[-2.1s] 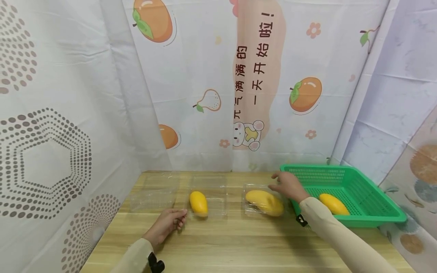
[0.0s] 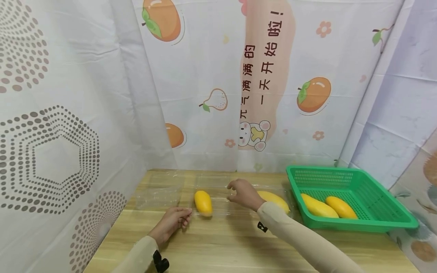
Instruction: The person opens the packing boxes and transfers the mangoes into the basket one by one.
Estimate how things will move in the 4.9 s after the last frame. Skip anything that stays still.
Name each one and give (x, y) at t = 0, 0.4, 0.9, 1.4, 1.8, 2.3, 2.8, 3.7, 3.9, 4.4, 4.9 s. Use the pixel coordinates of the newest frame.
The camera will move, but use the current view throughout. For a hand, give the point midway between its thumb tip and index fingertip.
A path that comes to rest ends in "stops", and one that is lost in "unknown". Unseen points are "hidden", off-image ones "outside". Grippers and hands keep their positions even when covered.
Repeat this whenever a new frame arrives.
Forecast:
small yellow mango: (203, 203) (203, 203) (203, 203) (203, 203) (204, 203) (204, 202) (206, 201) (206, 201) (206, 201) (207, 200) (211, 195)
right hand: (226, 196) (219, 198) (212, 200) (206, 200) (203, 201) (201, 203) (203, 202) (206, 208) (206, 208) (207, 206) (211, 202)

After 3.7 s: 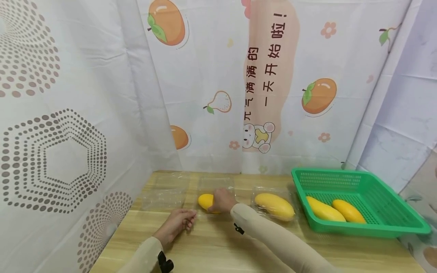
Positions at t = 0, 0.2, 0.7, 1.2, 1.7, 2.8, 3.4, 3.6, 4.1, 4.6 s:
small yellow mango: (210, 202) (210, 202) (211, 201) (215, 197) (221, 193) (239, 188) (249, 185) (251, 185) (258, 184) (266, 183)
right hand: (209, 210) (210, 210) (211, 208) (215, 203) (222, 201) (238, 196) (249, 193) (250, 193) (257, 191) (265, 190)

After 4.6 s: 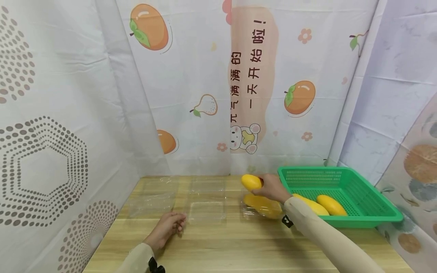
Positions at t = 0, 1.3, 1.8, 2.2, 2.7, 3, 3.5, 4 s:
small yellow mango: (253, 183) (270, 180) (276, 178) (281, 177) (289, 178) (293, 180) (302, 181) (313, 183)
right hand: (252, 190) (269, 189) (276, 186) (281, 184) (288, 186) (293, 188) (301, 188) (312, 190)

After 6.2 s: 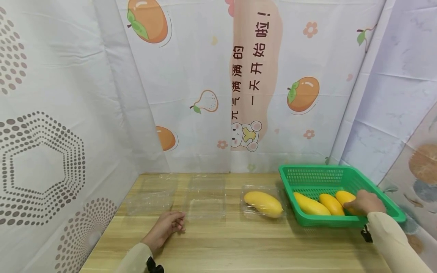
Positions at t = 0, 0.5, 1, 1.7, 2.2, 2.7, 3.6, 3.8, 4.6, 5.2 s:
left hand: (182, 218) (182, 218) (182, 218) (182, 218) (190, 223) (213, 231) (247, 218) stops

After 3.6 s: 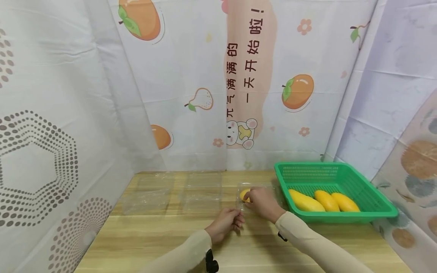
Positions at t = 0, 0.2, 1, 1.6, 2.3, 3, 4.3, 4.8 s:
right hand: (244, 205) (242, 206) (241, 209) (240, 215) (240, 212) (238, 208) (255, 209) (257, 192)

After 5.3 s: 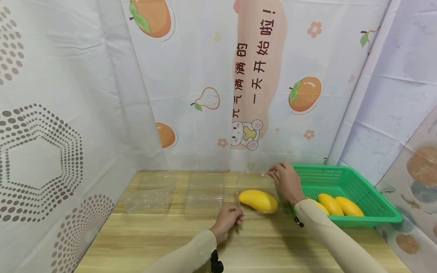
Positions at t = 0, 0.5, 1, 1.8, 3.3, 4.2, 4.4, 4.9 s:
right hand: (268, 175) (274, 165) (278, 163) (275, 178) (266, 184) (256, 203) (256, 204) (257, 208)

